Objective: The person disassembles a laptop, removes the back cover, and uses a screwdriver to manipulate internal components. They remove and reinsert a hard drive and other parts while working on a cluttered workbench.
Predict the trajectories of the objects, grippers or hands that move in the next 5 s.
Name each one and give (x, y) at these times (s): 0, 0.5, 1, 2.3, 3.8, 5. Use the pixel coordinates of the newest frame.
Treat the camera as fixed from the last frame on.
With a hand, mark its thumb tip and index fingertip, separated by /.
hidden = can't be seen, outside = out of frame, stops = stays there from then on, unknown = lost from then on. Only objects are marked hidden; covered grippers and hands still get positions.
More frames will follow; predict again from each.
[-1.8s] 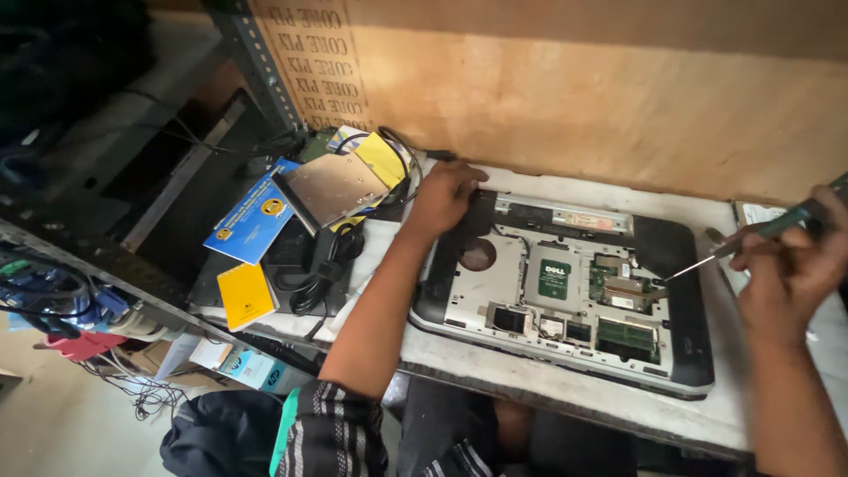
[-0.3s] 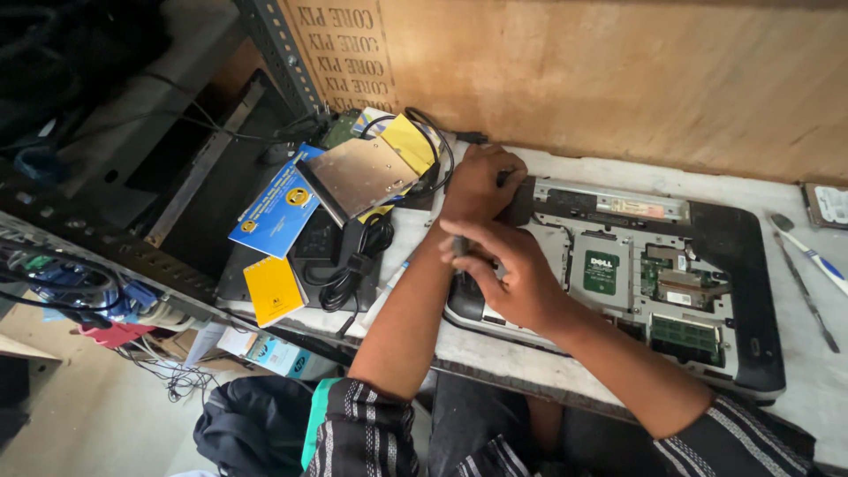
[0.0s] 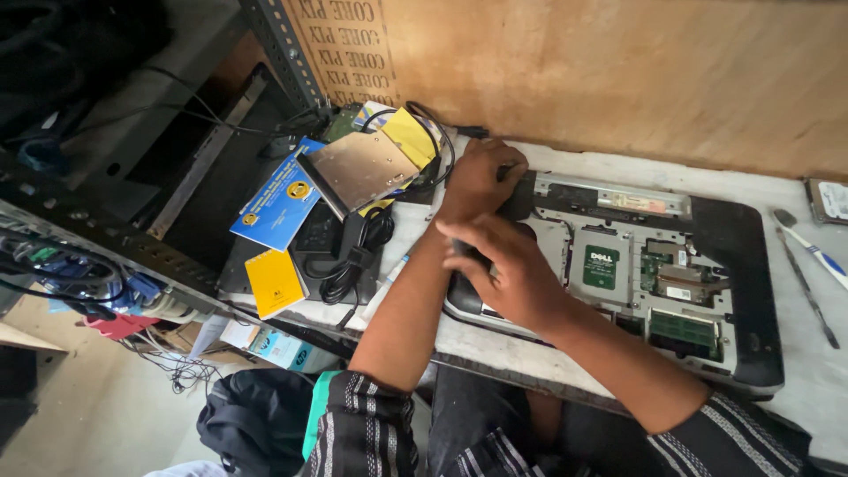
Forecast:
green-handled screwdriver: (460, 249) (473, 248) (464, 250) (470, 255) (568, 151) (520, 122)
left hand: (522, 170)/(521, 167) (523, 168)/(522, 163) (523, 166)/(522, 162) (522, 162)/(526, 157) (550, 173)/(556, 146) (506, 145)/(532, 113)
right hand: (450, 265)/(441, 219) (455, 258)/(446, 218) (452, 261)/(437, 218) (463, 260)/(447, 234) (570, 151)/(593, 114) (588, 145)/(615, 111)

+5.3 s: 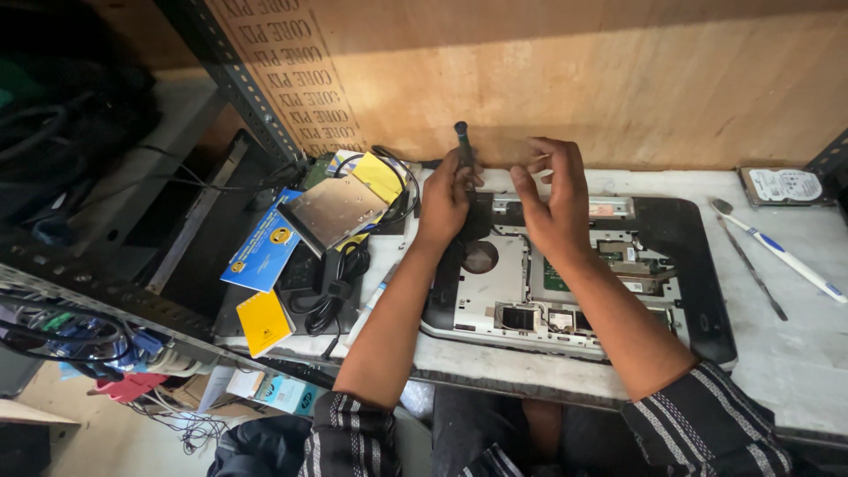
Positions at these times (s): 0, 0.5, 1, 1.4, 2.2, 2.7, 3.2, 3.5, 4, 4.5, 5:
left hand: (456, 178)/(474, 151) (468, 167)/(478, 158) (471, 179)/(486, 159) (472, 178)/(471, 154) (465, 170)/(471, 145) (475, 174)/(474, 152) (475, 175)/(475, 150) (468, 176)/(467, 145) stops
right hand: (514, 173)/(530, 143) (513, 175)/(523, 140) (489, 174)/(486, 125) (476, 170)/(463, 126) (481, 170)/(460, 126) (478, 166)/(465, 129) (478, 170)/(469, 126) (474, 173)/(463, 129) (476, 176)/(468, 130) (475, 178)/(464, 131) (469, 180)/(460, 134)

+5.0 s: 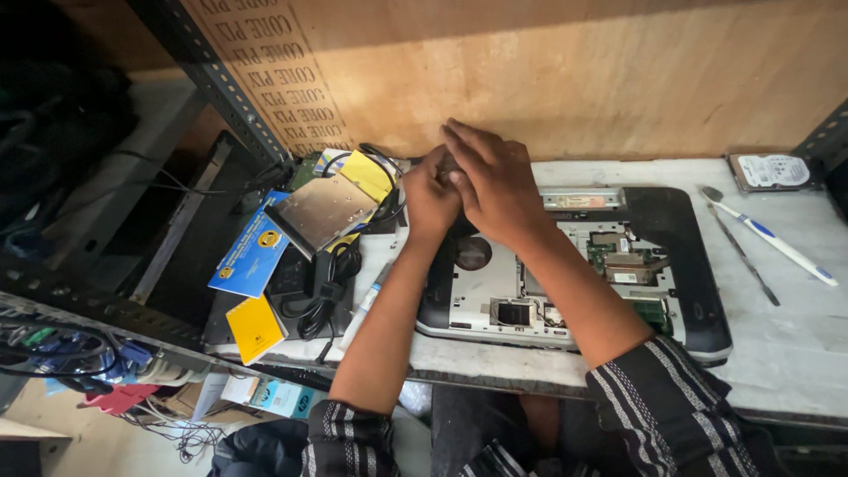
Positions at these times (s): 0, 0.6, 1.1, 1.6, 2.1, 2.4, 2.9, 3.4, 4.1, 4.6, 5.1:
green-handled screwdriver: (448, 164) (465, 164) (459, 157) (456, 150) (466, 146) (565, 110) (641, 189) (635, 189) (629, 217) (618, 239) (520, 353)
Dell laptop with exposed internals: (570, 269) (570, 269) (570, 269) (570, 269) (570, 269) (570, 269) (552, 285) (551, 286) (554, 281) stops
silver optical drive: (323, 212) (323, 212) (323, 212) (323, 212) (323, 212) (307, 222) (314, 227) (313, 230) (327, 223) (388, 269) (385, 273)
left hand: (455, 169)/(455, 144) (464, 179)/(468, 155) (391, 167)/(393, 152) (301, 180)/(271, 176) (287, 188)/(255, 200) (280, 220)/(261, 249) (280, 232)/(270, 242) (291, 233)/(263, 243) (335, 267)/(301, 189) (355, 305)/(396, 221) (356, 312)/(397, 230)
right hand: (457, 178)/(446, 131) (466, 168)/(453, 132) (459, 163)/(447, 125) (454, 156)/(443, 113) (463, 152)/(462, 110) (552, 128)/(567, 71) (634, 198)/(636, 158) (626, 203)/(629, 167) (601, 233)/(616, 214) (586, 263)/(590, 223) (518, 397)/(491, 322)

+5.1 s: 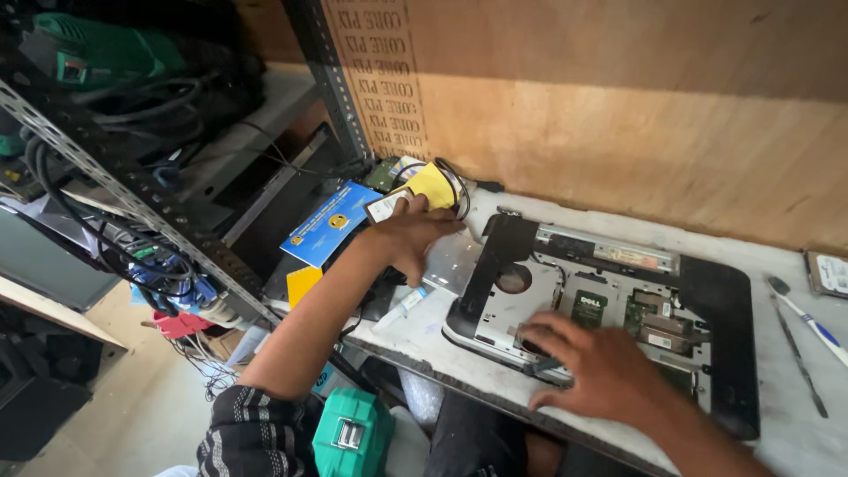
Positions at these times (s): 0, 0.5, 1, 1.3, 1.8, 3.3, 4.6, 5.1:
green-handled screwdriver: (547, 364) (564, 349) (574, 320) (552, 327) (539, 335) (540, 339) (791, 383) (830, 364)
Dell laptop with exposed internals: (598, 315) (600, 312) (627, 315) (628, 316) (631, 319) (639, 323) (623, 322) (625, 316)
silver optical drive: (445, 260) (450, 260) (473, 260) (469, 259) (476, 264) (494, 255) hidden hidden
left hand: (409, 289)/(462, 230) (417, 293)/(471, 232) (450, 300)/(499, 237) (443, 297)/(494, 240) (460, 311)/(502, 242) (490, 260)/(467, 266) (508, 339)/(470, 293) (461, 285)/(463, 280)
right hand: (535, 403)/(527, 331) (552, 366)/(539, 316) (544, 334)/(549, 285) (528, 367)/(531, 286) (518, 362)/(522, 294) (514, 365)/(538, 310) (753, 369)/(797, 414) (766, 341)/(812, 362)

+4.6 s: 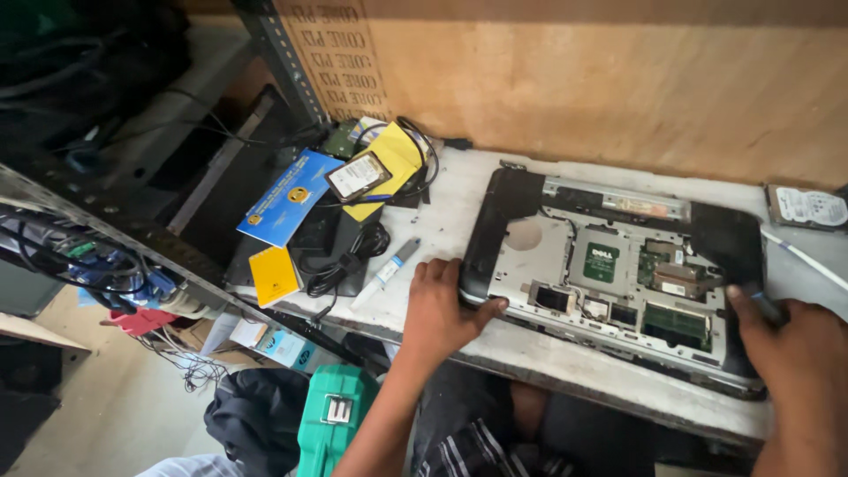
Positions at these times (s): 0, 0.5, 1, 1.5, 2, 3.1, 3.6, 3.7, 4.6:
green-handled screwdriver: (766, 306) (808, 287) (827, 165) (838, 191) (806, 181) (659, 232) (705, 230) (716, 235) (669, 254)
hard drive in metal caddy: (808, 208) (808, 208) (811, 198) (813, 192) (778, 177) (630, 234) (639, 223) (626, 222) (636, 240)
left hand: (505, 306)/(458, 262) (447, 254)/(448, 249) (438, 228)/(439, 230) (447, 227)/(442, 224) (470, 213)/(464, 203) (598, 226)/(590, 226) (598, 212)/(609, 193) (597, 206)/(609, 188) (570, 193)/(572, 185)
right hand: (732, 298)/(770, 334) (749, 273)/(789, 287) (801, 184)/(811, 169) (766, 209)/outside (740, 215)/(793, 161) (624, 278)/(639, 188) (645, 250)/(650, 190) (651, 280)/(646, 196) (634, 288)/(631, 220)

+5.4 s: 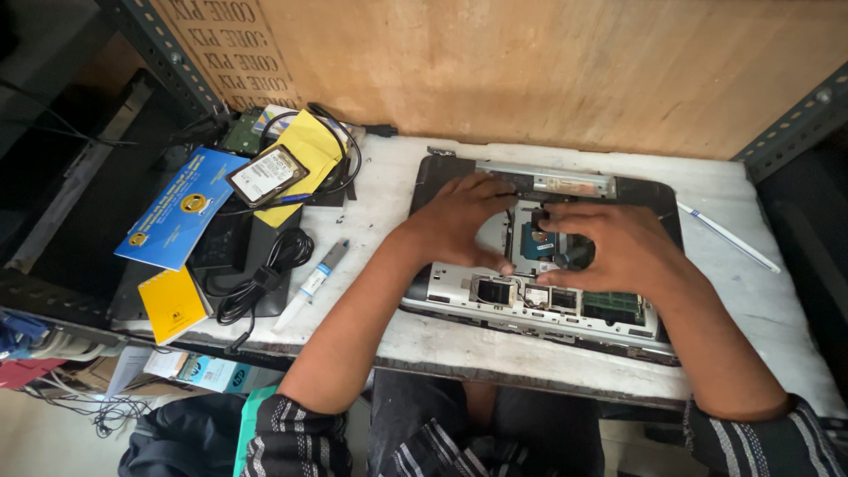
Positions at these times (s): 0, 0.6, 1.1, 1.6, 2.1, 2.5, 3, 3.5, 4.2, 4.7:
green-handled screwdriver: (572, 257) (573, 254) (572, 249) (583, 240) (612, 220) (626, 184) (656, 175) (634, 188) stops
tiny screw: hidden hidden hidden hidden hidden hidden hidden (543, 225) (541, 212) (542, 206)
left hand: (504, 276)/(513, 202) (507, 280)/(522, 212) (521, 251)/(528, 214) (509, 251)/(513, 237) (352, 217)/(342, 199) (375, 205)/(376, 207) (469, 193)/(477, 182) (528, 233)/(532, 228) (528, 219)/(536, 215) (529, 215)/(534, 209)
right hand: (544, 288)/(543, 228) (545, 286)/(549, 232) (543, 282)/(551, 222) (563, 258)/(565, 236) (588, 239)/(593, 210) (608, 193)/(602, 171) (670, 158)/(723, 117) (651, 179)/(695, 140) (637, 183)/(682, 154) (644, 181)/(688, 159)

